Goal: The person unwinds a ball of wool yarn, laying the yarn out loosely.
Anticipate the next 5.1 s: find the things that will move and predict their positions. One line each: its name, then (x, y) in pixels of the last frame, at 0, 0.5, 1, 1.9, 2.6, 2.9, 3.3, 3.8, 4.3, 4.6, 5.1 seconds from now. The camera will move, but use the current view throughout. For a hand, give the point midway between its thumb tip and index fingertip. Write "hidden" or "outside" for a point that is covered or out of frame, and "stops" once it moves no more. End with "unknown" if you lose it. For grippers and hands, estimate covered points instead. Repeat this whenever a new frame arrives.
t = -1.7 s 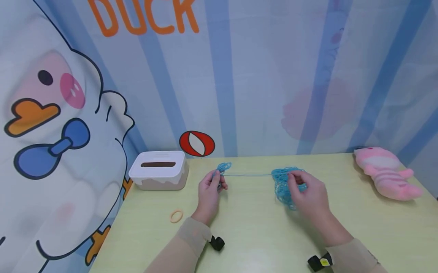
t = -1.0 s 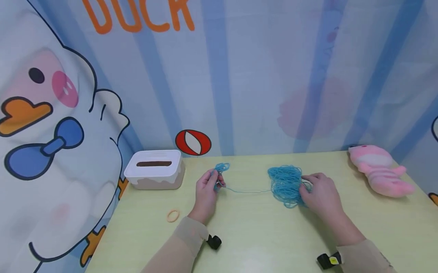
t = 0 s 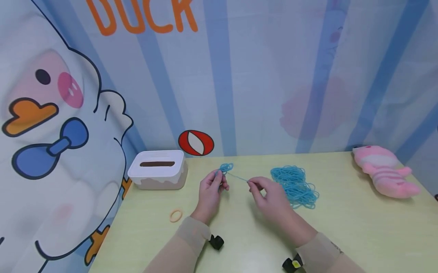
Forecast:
blue wool yarn: (292, 185) (285, 184) (290, 185) (292, 186) (293, 179) (285, 183) (290, 185) (291, 185) (288, 183) (285, 177) (287, 177)
right hand: (245, 181) (285, 176) (302, 179) (239, 181) (260, 175) (283, 171) (301, 174) (305, 181) (283, 189) (280, 182) (241, 178)

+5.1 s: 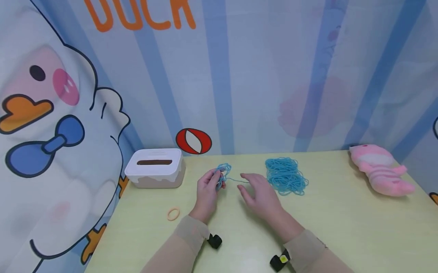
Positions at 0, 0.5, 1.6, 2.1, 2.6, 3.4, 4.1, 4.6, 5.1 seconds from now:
left hand: (222, 169) (221, 170) (230, 170) (240, 183) (224, 168) (214, 166) (218, 168) stops
right hand: (239, 177) (239, 178) (278, 173) (278, 170) (285, 173) (296, 180) (226, 182) (254, 170) (284, 169)

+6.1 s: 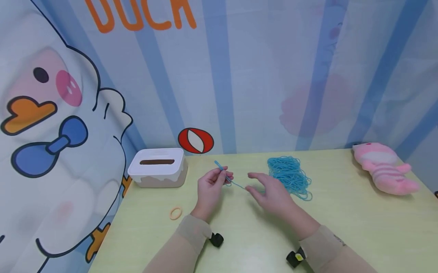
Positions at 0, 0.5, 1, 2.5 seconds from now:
right hand: (245, 177) (238, 177) (258, 169) (284, 177)

